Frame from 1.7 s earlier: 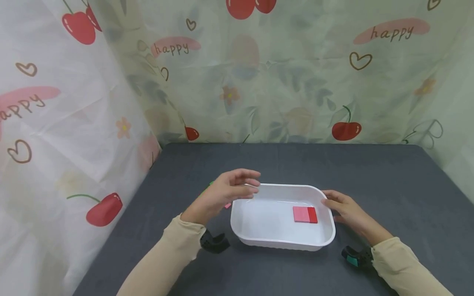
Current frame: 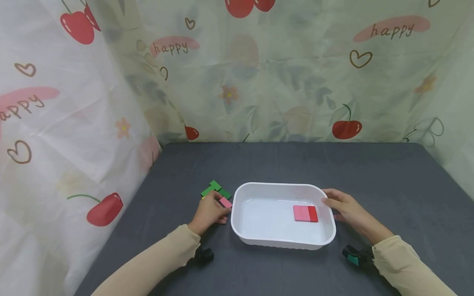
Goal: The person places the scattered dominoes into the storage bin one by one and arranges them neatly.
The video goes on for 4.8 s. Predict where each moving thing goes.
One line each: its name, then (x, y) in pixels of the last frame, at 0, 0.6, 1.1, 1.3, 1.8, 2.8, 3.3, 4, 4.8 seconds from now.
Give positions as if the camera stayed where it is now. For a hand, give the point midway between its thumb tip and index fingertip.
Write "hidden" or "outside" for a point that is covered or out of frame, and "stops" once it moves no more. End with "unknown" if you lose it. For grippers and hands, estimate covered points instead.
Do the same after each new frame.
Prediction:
pink domino: (225, 202) (227, 203) (223, 192) (224, 184) (253, 185) (273, 210) stops
left hand: (228, 202) (227, 202) (224, 193) (225, 184) (252, 185) (271, 209) stops

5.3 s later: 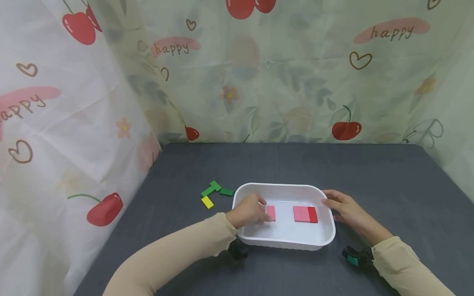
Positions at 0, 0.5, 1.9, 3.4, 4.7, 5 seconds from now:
pink domino: (271, 213) (274, 213) (290, 213) stops
left hand: (267, 211) (272, 215) (285, 212) (208, 182) (208, 203) (209, 204)

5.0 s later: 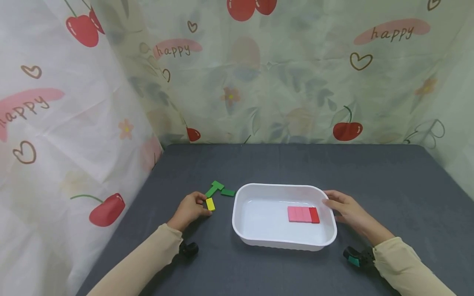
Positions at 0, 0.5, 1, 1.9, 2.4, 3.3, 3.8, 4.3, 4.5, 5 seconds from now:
yellow domino: (210, 204) (209, 198) (241, 181) (280, 211) (275, 214) (274, 213) (274, 213) (273, 214) (274, 213) (278, 214)
left hand: (210, 204) (209, 198) (240, 181) (277, 209) (273, 212) (270, 213) (270, 213) (268, 212) (267, 213) (273, 214)

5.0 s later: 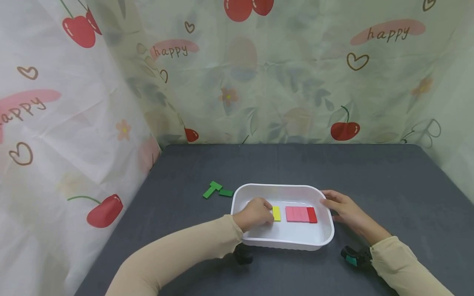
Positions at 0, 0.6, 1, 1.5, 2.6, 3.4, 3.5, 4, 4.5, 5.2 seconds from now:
green domino: (209, 192) (209, 192) (209, 192) (209, 192) (209, 192) (212, 194) (212, 194) (211, 193) (223, 176) (266, 204)
left hand: (271, 214) (275, 214) (277, 214) (277, 214) (208, 181) (210, 192) (210, 193) (211, 193) (223, 175) (264, 202)

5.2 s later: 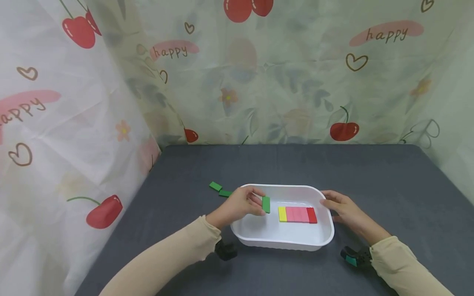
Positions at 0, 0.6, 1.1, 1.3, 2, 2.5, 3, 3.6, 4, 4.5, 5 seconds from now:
green domino: (266, 205) (272, 213) (270, 214) (270, 214) (270, 214) (270, 214) (274, 214) stops
left hand: (264, 203) (270, 212) (268, 214) (267, 214) (267, 214) (265, 215) (270, 215) (271, 215) (263, 187) (220, 169) (214, 179)

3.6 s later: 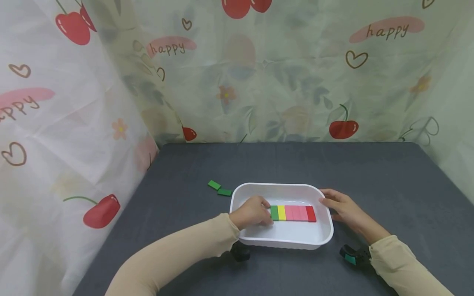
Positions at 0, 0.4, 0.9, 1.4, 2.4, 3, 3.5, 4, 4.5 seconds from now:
green domino: (214, 185) (214, 185) (214, 185) (214, 185) (212, 192) (210, 187) (223, 170) (252, 192) (264, 204)
left hand: (270, 214) (262, 186) (218, 168) (213, 177) (212, 190) (211, 186) (223, 171) (251, 190) (263, 203)

